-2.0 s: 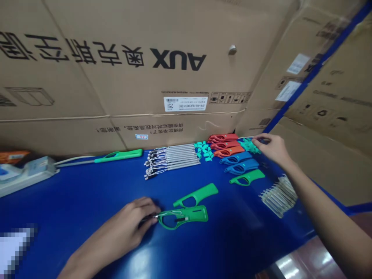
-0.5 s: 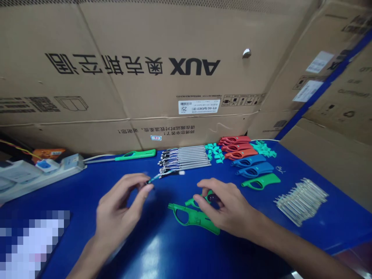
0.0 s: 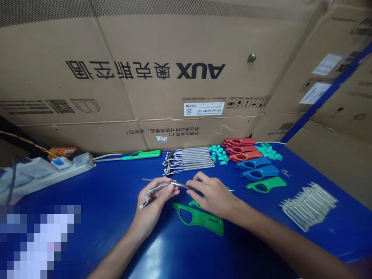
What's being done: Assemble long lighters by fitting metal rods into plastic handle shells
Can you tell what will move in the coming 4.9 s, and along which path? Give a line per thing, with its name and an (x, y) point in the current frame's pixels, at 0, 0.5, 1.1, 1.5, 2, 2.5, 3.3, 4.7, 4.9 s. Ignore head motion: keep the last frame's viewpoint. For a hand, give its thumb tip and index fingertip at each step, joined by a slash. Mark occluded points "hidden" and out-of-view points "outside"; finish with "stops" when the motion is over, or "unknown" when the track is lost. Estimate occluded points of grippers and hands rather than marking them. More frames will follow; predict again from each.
green handle shell half (open inner side): (199, 219) (199, 219) (199, 219) (199, 219) (199, 219) (197, 221) (198, 221) (220, 232) (248, 230)
green handle shell cover half: (195, 204) (195, 204) (195, 204) (195, 204) (205, 202) (196, 217) (197, 217) (221, 229) (250, 227)
metal rod with blue and white wires: (179, 184) (192, 175) (189, 170) (196, 170) stops
small purple-handled screwdriver: (201, 192) (232, 179) (228, 175) (211, 182) (220, 199) (232, 200) (233, 201) (264, 224) (295, 233)
left hand: (174, 186)/(172, 182) (168, 186)/(168, 178) (165, 181)/(166, 182) (168, 190)/(169, 190) (174, 213)/(176, 209) (174, 215)/(177, 213) (176, 214)/(179, 213) (200, 219)/(200, 220) (221, 216)/(221, 217)
right hand: (190, 191)/(186, 186) (201, 176)/(199, 177) (199, 170)/(198, 171) (208, 187)/(202, 184) (215, 210)/(211, 201) (205, 227)/(202, 217) (207, 228)/(204, 219) (229, 240)/(222, 237) (251, 244)/(243, 240)

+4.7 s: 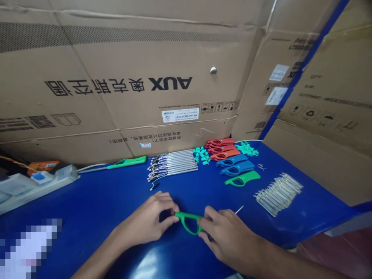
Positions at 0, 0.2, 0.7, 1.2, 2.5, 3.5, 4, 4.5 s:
green handle shell half (open inner side): (193, 225) (214, 220) (245, 213) (251, 180) hidden hidden hidden hidden
green handle shell cover half: (193, 222) (214, 217) (245, 211) (251, 177) (245, 179) stops
small purple-handled screwdriver: (235, 214) (257, 217) (300, 202) hidden (270, 200) (187, 188) (187, 196) (185, 189)
green long lighter body: (128, 163) (128, 163) (128, 163) (128, 163) (130, 161) (167, 220) (171, 216) (171, 214)
left hand: (177, 217)/(178, 217) (195, 211)/(196, 212) (236, 215)/(230, 212) (235, 185)/(230, 184) (122, 166)/(123, 167) (167, 232)/(163, 217) (175, 224)/(173, 213) (174, 222)/(174, 211)
right hand: (204, 233)/(199, 232) (221, 233)/(216, 231) (271, 217)/(258, 218) (259, 189)/(251, 188) (252, 204)/(254, 197) (179, 191)/(178, 186) (180, 202)/(175, 194) (177, 193)/(179, 188)

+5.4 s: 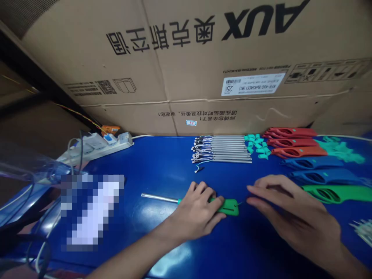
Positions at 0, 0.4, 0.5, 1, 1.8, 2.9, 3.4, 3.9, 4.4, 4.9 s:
small purple-handled screwdriver: (259, 198) (255, 192) (256, 197) (263, 198) (281, 189) (277, 207) hidden hidden hidden (274, 201)
green long lighter body: (223, 205) (223, 204) (223, 204) (223, 204) (222, 204) (220, 197) (233, 217) (267, 208) (225, 170) (211, 195)
left hand: (226, 215)/(223, 201) (226, 214)/(224, 199) (226, 213)/(224, 199) (225, 212)/(224, 199) (225, 214)/(226, 200) (219, 206)/(219, 191) (232, 226)/(234, 208) (268, 213)/(268, 186) (228, 166)/(227, 161) (207, 200)/(202, 185)
right hand: (255, 198)/(247, 187) (257, 199)/(249, 186) (256, 202)/(247, 187) (255, 205)/(245, 193) (276, 193)/(261, 176) (234, 205)/(231, 204) (367, 166)/(362, 171) unknown

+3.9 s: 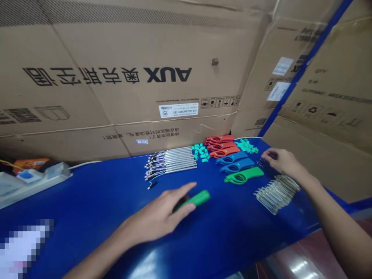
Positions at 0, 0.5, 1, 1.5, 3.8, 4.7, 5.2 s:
small purple-handled screwdriver: hidden hidden (202, 195) (197, 195) (221, 154) (205, 207) (190, 222)
green long lighter body: (193, 201) (160, 179) (157, 206) (153, 217) (150, 248) (155, 222) (186, 237)
teal plastic trigger: hidden hidden hidden hidden hidden (160, 222) (172, 230)
left hand: (191, 205)/(196, 185) (155, 176)/(161, 172) (150, 214)/(150, 200) (145, 227)/(146, 215) (127, 253)/(145, 240) (153, 231)/(157, 217) (160, 240)/(166, 220)

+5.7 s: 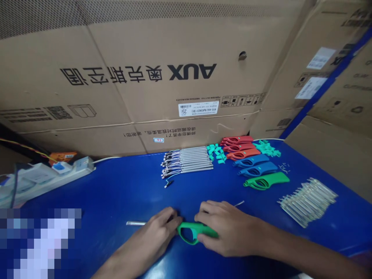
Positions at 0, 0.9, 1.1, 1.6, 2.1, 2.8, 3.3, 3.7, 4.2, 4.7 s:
small purple-handled screwdriver: (234, 207) (220, 198) (232, 188) (217, 218) (219, 221) (260, 208) (319, 228) (335, 224) (220, 222) (208, 224)
green long lighter body: (198, 234) (194, 225) (197, 223) (197, 223) (199, 224) (202, 231) (202, 228) (200, 229) (199, 227) (190, 224)
green handle shell cover half: (198, 229) (199, 209) (205, 194) (209, 196) stops
metal rod with white wires: hidden (152, 219) (148, 219) (138, 220) (141, 222) (137, 225) (140, 224) (136, 224) (139, 223) (137, 219)
clear plastic gas tube: hidden hidden (206, 216) (201, 216) (203, 215) (239, 199) (299, 218) (309, 219) hidden hidden
teal plastic trigger: (194, 230) (189, 225) (189, 225) (189, 225) (189, 225) (189, 225) (189, 225) (189, 225) (189, 225) (189, 219)
left hand: (176, 228)/(183, 231) (170, 222)/(180, 201) (167, 222)/(177, 205) (186, 221)/(193, 220) (190, 218)/(193, 221) (186, 218)/(193, 218) (188, 224)/(192, 214) (179, 231)/(183, 217) (183, 220)/(185, 222) (180, 216)/(185, 217)
right hand: (201, 240)/(200, 231) (204, 221)/(200, 207) (206, 201)/(206, 194) (208, 221)/(208, 222) (208, 221)/(205, 219) (244, 204)/(238, 200) (294, 219)/(297, 217) (305, 209)/(304, 211) (209, 224)/(209, 221) (200, 227)/(203, 227)

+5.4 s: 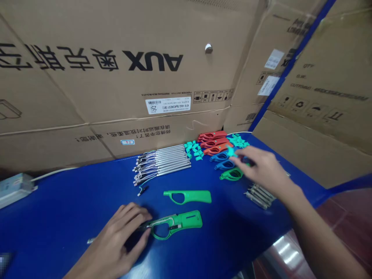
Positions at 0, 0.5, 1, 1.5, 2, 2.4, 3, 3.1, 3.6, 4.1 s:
small purple-handled screwdriver: (247, 161) (250, 150) (213, 208) (204, 205) (203, 205) (203, 205) (185, 186) (187, 184) (207, 172) (202, 173)
green long lighter body: (178, 223) (178, 223) (178, 223) (167, 229) (166, 229) (167, 231) stops
metal rod with white wires: (125, 231) (123, 233) (137, 232) (147, 229) (144, 226) (128, 207) (134, 201) (141, 199) (170, 181) (167, 177)
teal plastic trigger: (231, 153) (243, 146) hidden hidden hidden hidden hidden hidden hidden hidden
left hand: (149, 233)/(153, 220) (150, 229)/(152, 227) (150, 232)/(155, 227) (149, 231)/(151, 233) (144, 227)/(146, 230) (123, 214)/(129, 209) (122, 208)/(124, 205) (128, 208)/(132, 204) (141, 202)/(143, 199) (140, 194)/(144, 192)
right hand: (233, 158)/(234, 159) (244, 150)/(246, 150) (200, 209)/(198, 210) (179, 227)/(179, 230) (176, 226)/(177, 228) (170, 233)/(174, 212) (154, 205)/(151, 201) (156, 202)/(155, 199) (184, 178)/(179, 179) (178, 175)/(176, 176)

